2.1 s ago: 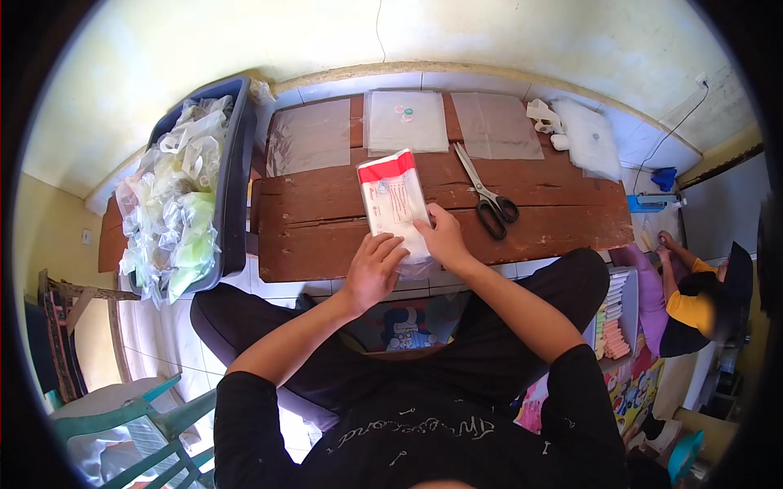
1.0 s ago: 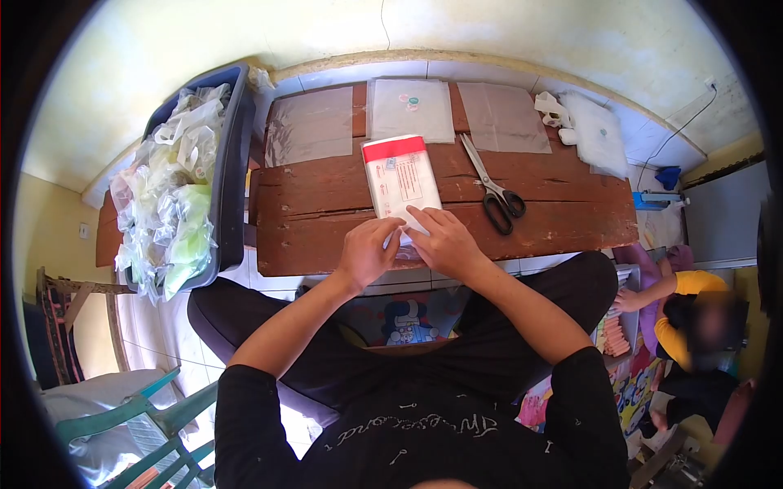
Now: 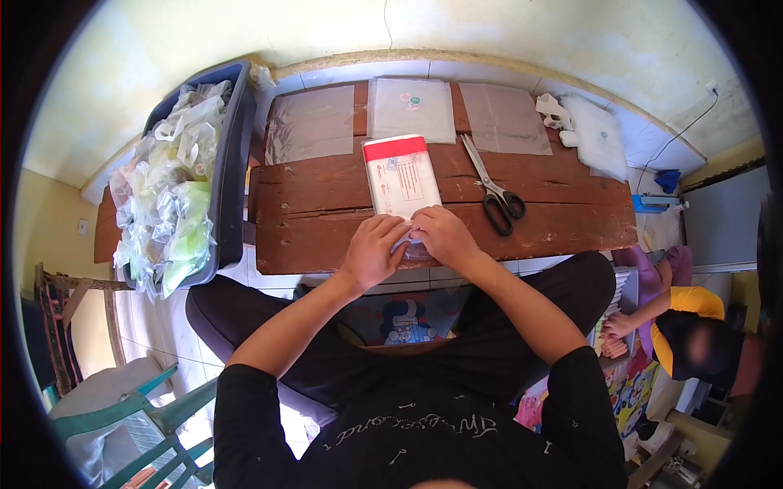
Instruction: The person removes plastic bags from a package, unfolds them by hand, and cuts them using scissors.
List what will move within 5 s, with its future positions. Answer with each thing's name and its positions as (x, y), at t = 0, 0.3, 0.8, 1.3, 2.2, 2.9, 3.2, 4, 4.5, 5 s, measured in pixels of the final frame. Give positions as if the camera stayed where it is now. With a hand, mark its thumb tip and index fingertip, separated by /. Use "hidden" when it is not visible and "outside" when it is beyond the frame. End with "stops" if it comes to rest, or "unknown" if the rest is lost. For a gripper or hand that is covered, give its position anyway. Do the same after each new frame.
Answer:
clear plastic bag: hidden hidden hidden hidden (403, 240) (402, 250) (405, 258) (512, 205) (480, 167) (426, 175)
left hand: (406, 243)/(410, 228) (403, 240)/(406, 227) (401, 237)/(403, 227) (398, 242)/(403, 228) (390, 243)/(403, 225) (393, 247)/(404, 226) (395, 246)/(400, 224) (405, 244)/(404, 220) (369, 199)/(347, 177) (323, 161)/(328, 170)
right hand: (415, 232)/(417, 228) (413, 232)/(415, 225) (414, 235)/(412, 229) (406, 240)/(406, 233) (415, 238)/(412, 229) (406, 251)/(404, 241) (408, 258)/(404, 251) (656, 150)/(641, 138) (563, 127)/(553, 122) (524, 132)/(523, 142)

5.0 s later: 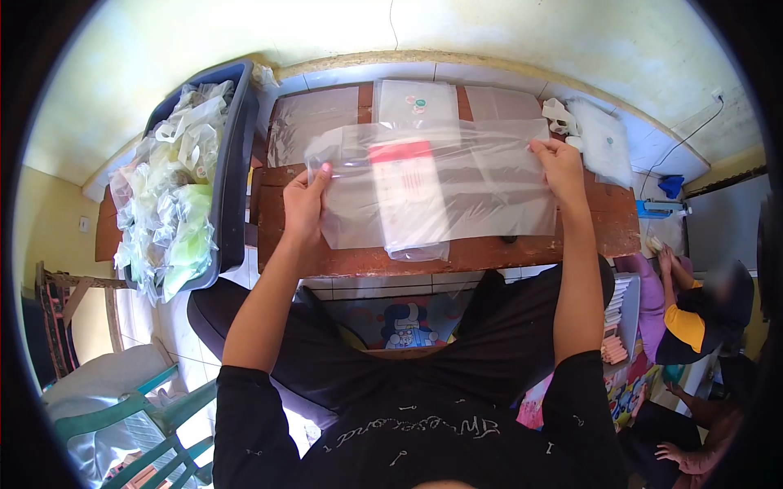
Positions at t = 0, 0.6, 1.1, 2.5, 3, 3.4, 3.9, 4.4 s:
clear plastic bag: (431, 182) (411, 190) (415, 189) (431, 184) (397, 195) (401, 189) (424, 177) (418, 177)
left hand: (327, 166)/(331, 175) (324, 181)/(320, 189) (319, 178)/(319, 186) (329, 178)/(333, 183) (340, 182)/(340, 184) (349, 189)/(325, 168) (337, 186)/(309, 157) (438, 188)/(426, 155)
right hand: (531, 139)/(529, 150) (500, 182)/(504, 183) (506, 185)/(516, 188) (525, 158)/(530, 159) (436, 169)/(436, 160) (456, 165)/(452, 147) (525, 146)/(520, 130) (498, 142)/(490, 128)

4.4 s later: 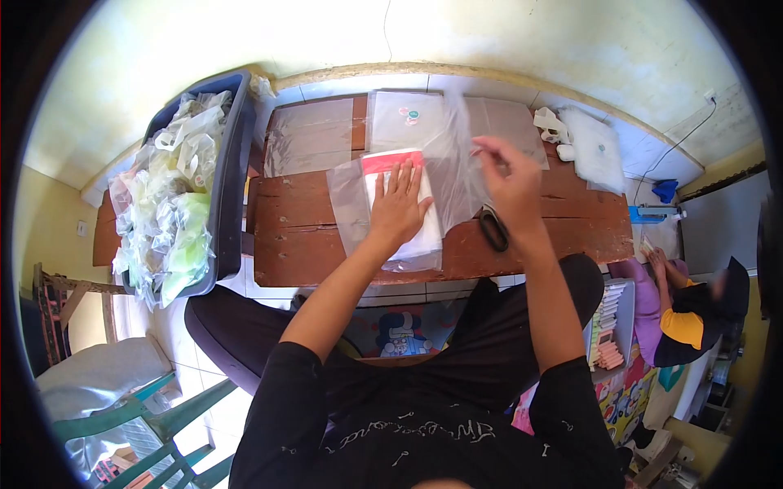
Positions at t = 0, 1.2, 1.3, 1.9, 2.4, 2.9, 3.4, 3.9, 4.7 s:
clear plastic bag: (410, 187) (367, 207) (369, 209) (380, 208) (381, 203) (383, 204) (400, 187) (379, 200) (374, 224)
left hand: (430, 198)/(419, 166) (322, 205)/(326, 210) (329, 214)/(330, 219) (336, 208)/(329, 218) (341, 207)/(324, 196) (345, 206)/(324, 187) (338, 185)/(361, 190) (329, 184)/(341, 175) (331, 185)/(332, 180)
right hand: (487, 153)/(479, 139) (421, 203)/(433, 187) (422, 202)/(435, 186) (423, 209)/(421, 200) (417, 206)/(416, 197) (422, 196)/(419, 179) (439, 183)/(427, 157) (431, 201)/(419, 177) (428, 196)/(423, 173)

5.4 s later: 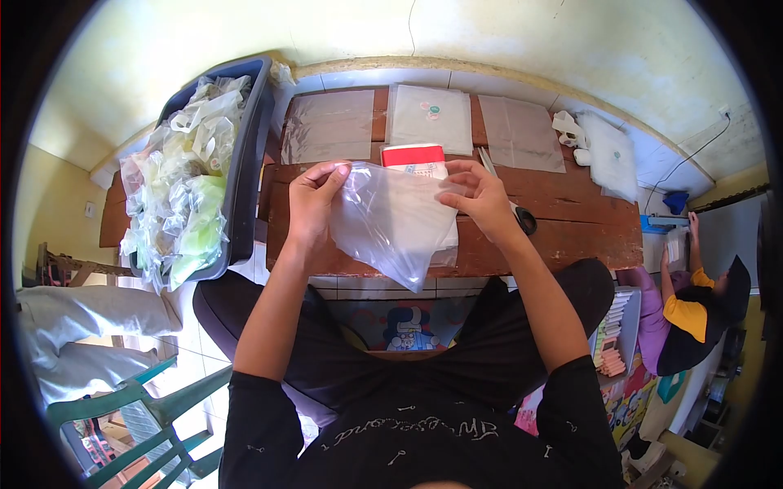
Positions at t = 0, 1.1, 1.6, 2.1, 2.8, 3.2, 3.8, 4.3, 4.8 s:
clear plastic bag: (391, 220) (400, 220) (402, 222) (402, 212) (404, 213) (406, 208) (395, 197) (397, 194) (391, 190)
left hand: (346, 169)/(348, 164) (345, 172)/(349, 177) (363, 193)/(365, 194) (358, 186)/(361, 190) (369, 198)/(369, 193) (369, 197)/(370, 196) (357, 190)/(362, 192) (362, 198)/(366, 199) (361, 199)/(362, 195)
right hand: (445, 195)/(444, 171) (446, 187)/(449, 172) (437, 205)/(446, 188) (448, 192)/(455, 174) (445, 206)/(452, 187) (448, 201)/(453, 184) (439, 226)/(454, 186) (460, 200)/(467, 191) (459, 199)/(469, 190)

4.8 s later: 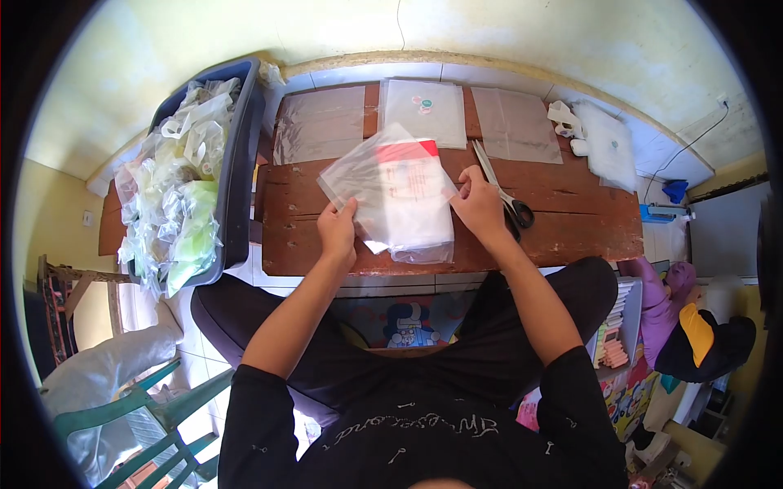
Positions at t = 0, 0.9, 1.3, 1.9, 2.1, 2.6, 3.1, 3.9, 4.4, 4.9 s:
clear plastic bag: (384, 187) (377, 179) (367, 176) (355, 172) (354, 172) (368, 177) (374, 179) (370, 179) (376, 179) (375, 185)
black-handled scissors: (504, 196) (499, 197) (490, 200) (483, 216) (478, 219) (466, 210) stops
left hand: (354, 197)/(355, 193) (344, 189)/(345, 186) (337, 186)/(339, 183) (327, 184)/(327, 182) (327, 184)/(328, 182) (335, 184)/(337, 181) (349, 191)/(351, 189) (344, 191)/(328, 184) (359, 180)/(309, 160) (424, 166)/(387, 145)
right hand: (454, 194)/(463, 185) (504, 219)/(511, 206) (494, 221)/(502, 203) (487, 236)/(499, 218) (486, 240)/(494, 221) (477, 231)/(486, 216) (475, 224)/(486, 208) (473, 226)/(482, 212) (470, 231)/(483, 220) (471, 231)/(483, 219)

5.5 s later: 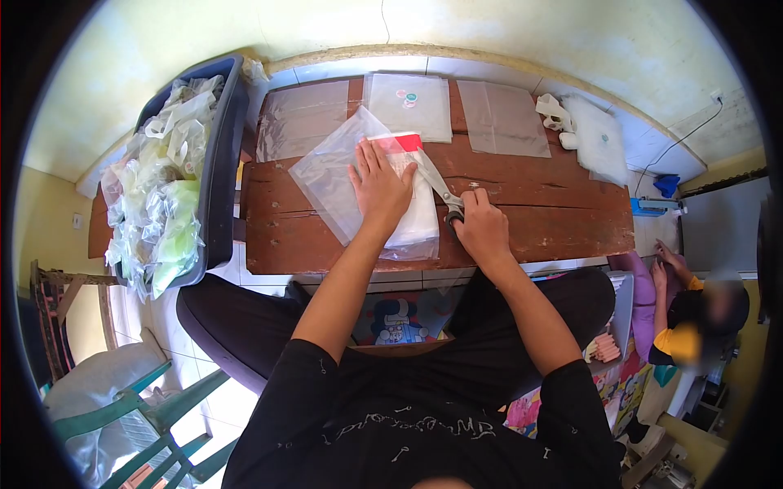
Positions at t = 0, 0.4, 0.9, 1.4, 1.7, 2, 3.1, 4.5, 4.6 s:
right hand: (455, 219)/(468, 206) (455, 214)/(466, 199) (465, 220)/(476, 205) (464, 214)/(473, 198) (462, 211)/(470, 194) (468, 216)/(477, 197) (459, 211)/(471, 195) (456, 203)/(467, 189) (456, 204)/(468, 190)

